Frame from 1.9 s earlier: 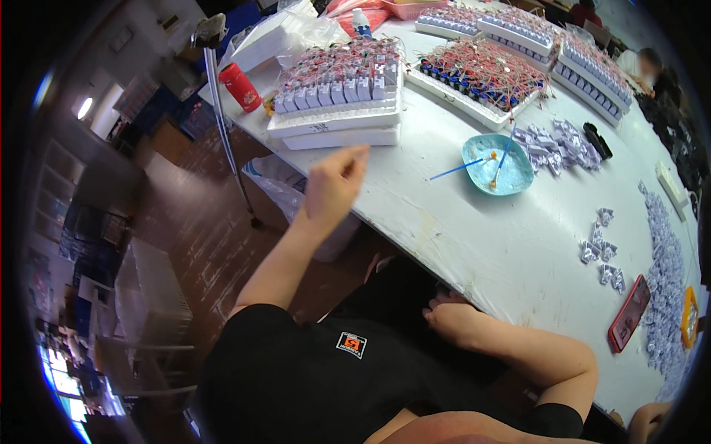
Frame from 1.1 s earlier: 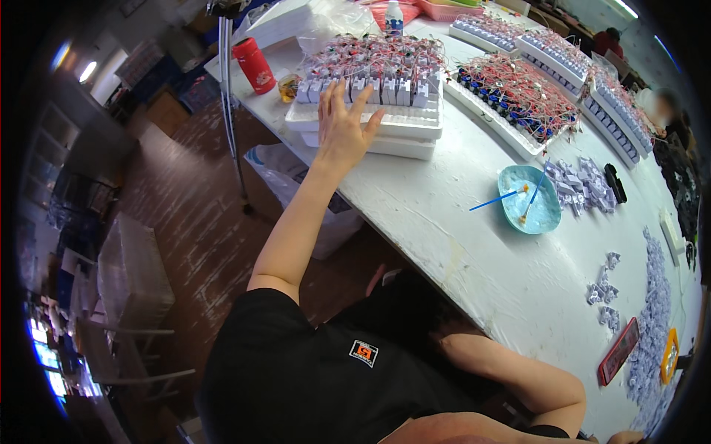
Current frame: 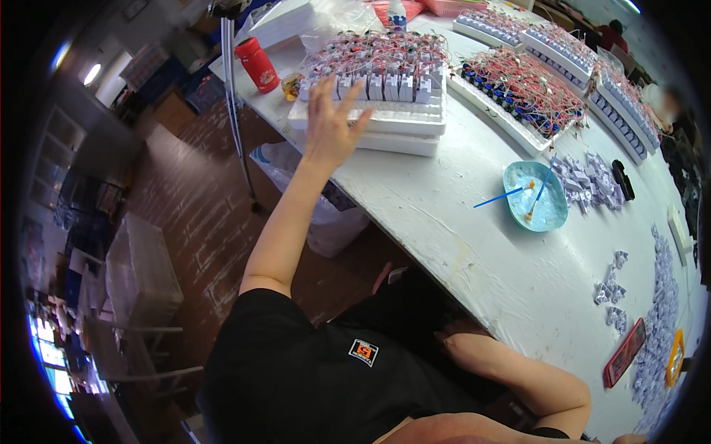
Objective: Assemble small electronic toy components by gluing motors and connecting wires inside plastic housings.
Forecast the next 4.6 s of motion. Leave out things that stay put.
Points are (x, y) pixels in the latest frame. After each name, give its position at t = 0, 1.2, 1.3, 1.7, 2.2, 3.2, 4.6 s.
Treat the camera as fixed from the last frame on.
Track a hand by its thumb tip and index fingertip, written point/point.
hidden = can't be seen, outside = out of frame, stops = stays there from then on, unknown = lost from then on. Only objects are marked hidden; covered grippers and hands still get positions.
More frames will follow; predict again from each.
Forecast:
left hand: (367, 110)/(357, 82) (338, 102)/(320, 77) (332, 102)/(313, 78) (331, 104)/(313, 82) (338, 100)/(321, 71) (404, 88)/(411, 77) (444, 146)/(468, 126)
right hand: (440, 339)/(447, 338) (440, 338)/(446, 333) (439, 339)/(446, 335) (439, 340)/(444, 336) (438, 338)/(446, 336) (433, 338)/(434, 325) (578, 265)/(583, 248)

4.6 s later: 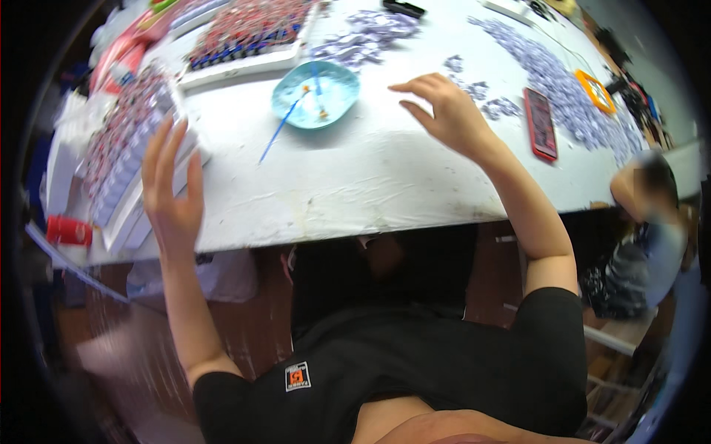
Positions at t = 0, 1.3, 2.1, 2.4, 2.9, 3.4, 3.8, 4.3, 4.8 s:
left hand: (189, 154)/(184, 123) (207, 48)/(209, 34) (251, 58)/(242, 52) (253, 54)/(239, 50) (254, 54)/(234, 47) (249, 57)/(232, 48) (255, 53)/(234, 43) (256, 52)/(239, 37) (236, 42)/(229, 39)
right hand: (404, 106)/(394, 90) (405, 142)/(405, 132) (396, 154)/(398, 144) (394, 155)/(396, 146) stops

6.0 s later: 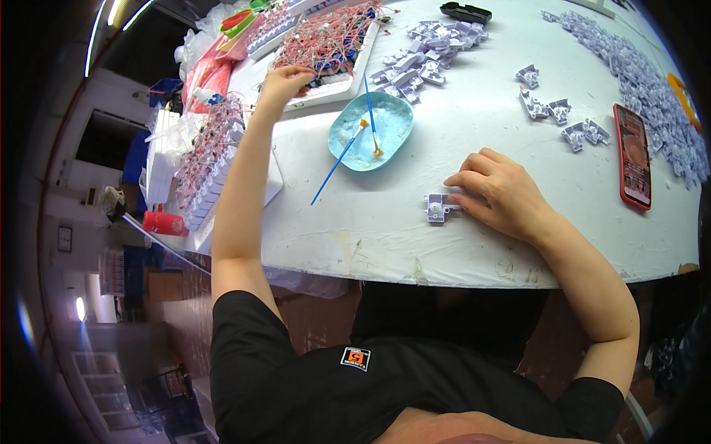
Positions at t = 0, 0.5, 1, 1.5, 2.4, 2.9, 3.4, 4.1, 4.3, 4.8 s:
small lavender plastic housing: (439, 206) (439, 206) (439, 206) (439, 206) hidden hidden (433, 210) (404, 243) stops
small motor with wired circuit board and speaker: hidden hidden (321, 81) (467, 126) (452, 207) (455, 209) (508, 164) (413, 238) (413, 238) (419, 236)
left hand: (312, 75)/(313, 74) (318, 70)/(316, 66) (321, 83)/(321, 82) (485, 137)/(474, 115) (438, 202)/(449, 194) (442, 198)/(450, 195) (425, 231)/(425, 195) (400, 262)/(400, 230) stops
right hand: (456, 198)/(457, 188) (456, 198)/(457, 187) (456, 188)/(458, 181) (554, 90)/(536, 82) (461, 217)/(457, 198) (463, 219)/(455, 192) (514, 179)/(523, 158) (427, 244)/(423, 232) (426, 246)/(422, 234) (431, 248)/(430, 232)

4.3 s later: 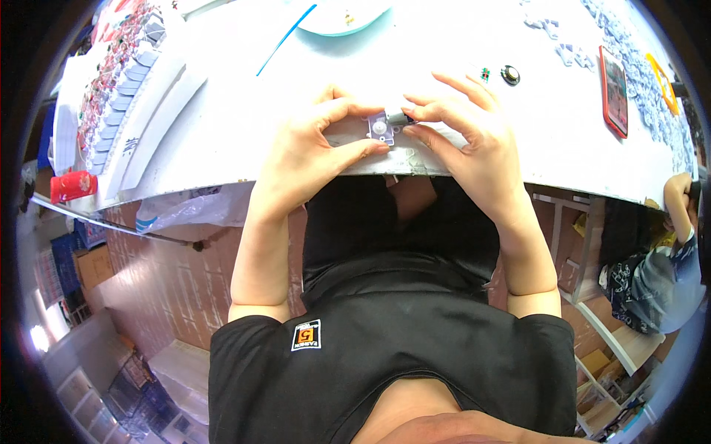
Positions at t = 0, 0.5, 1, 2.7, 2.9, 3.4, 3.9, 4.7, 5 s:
blue-handled glue brush: (287, 36) (287, 36) (287, 36) (287, 36) (287, 36) outside outside (305, 110) (303, 105)
left hand: (382, 146)/(379, 109) (383, 147)/(378, 110) (384, 145)/(379, 109) (285, 26)/(299, 7) (300, 48)/(331, 26) outside outside (312, 113)/(310, 91) (311, 103)/(309, 85)

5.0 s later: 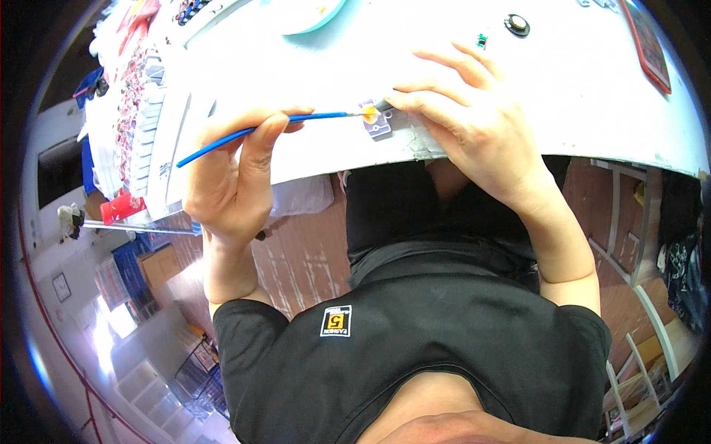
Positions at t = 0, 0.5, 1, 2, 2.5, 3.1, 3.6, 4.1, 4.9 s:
small lavender plastic housing: (377, 119) (376, 118) (379, 120) (378, 121) (378, 119) (377, 119) (379, 118) (390, 107) (377, 115)
small motor with wired circuit board and speaker: (386, 104) (385, 104) (389, 105) (387, 105) (388, 105) (387, 104) (391, 104) (403, 94) (389, 101)
blue-handled glue brush: (276, 122) (280, 141) (301, 161) (304, 145) (314, 177) (275, 102) (181, 26) (189, 55) (219, 134)
left hand: (271, 125)/(267, 107) (292, 144)/(284, 123) (324, 152)/(317, 130) (327, 140)/(317, 119) (331, 182)/(326, 162) (264, 108)/(269, 87) (158, 50)/(165, 28) outside (189, 151)/(178, 123)

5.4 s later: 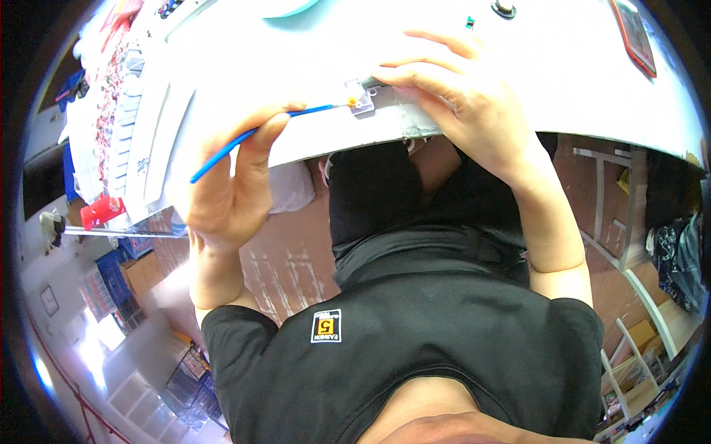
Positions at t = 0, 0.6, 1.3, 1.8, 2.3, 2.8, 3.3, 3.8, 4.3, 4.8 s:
small lavender plastic housing: (360, 98) (360, 96) (360, 97) (366, 91) (375, 89) (376, 92) (366, 97) (362, 99) (356, 95) (357, 93)
small motor with wired circuit board and speaker: (371, 82) (371, 81) (373, 81) (382, 77) (390, 74) (391, 77) (381, 83) (375, 85) (367, 82) (368, 80)
blue-handled glue brush: (271, 120) (283, 123) (270, 125) (253, 64) (231, 82) (214, 74) outside (252, 29) (246, 116) (286, 130)
left hand: (275, 137)/(270, 103) (315, 121)/(307, 92) (257, 148)/(252, 127) (203, 81)/(215, 61) (126, 97)/(145, 80) (166, 92)/(167, 78) outside outside (239, 119)/(230, 103) (284, 135)/(259, 122)
right hand: (410, 91)/(385, 72) (406, 90)/(389, 74) (416, 92)/(386, 72) (419, 79)/(394, 66) (421, 82)/(396, 68) (424, 84)/(396, 68) (423, 90)/(394, 72) (417, 96)/(395, 76) (417, 89)/(384, 73) (410, 88)/(388, 68)

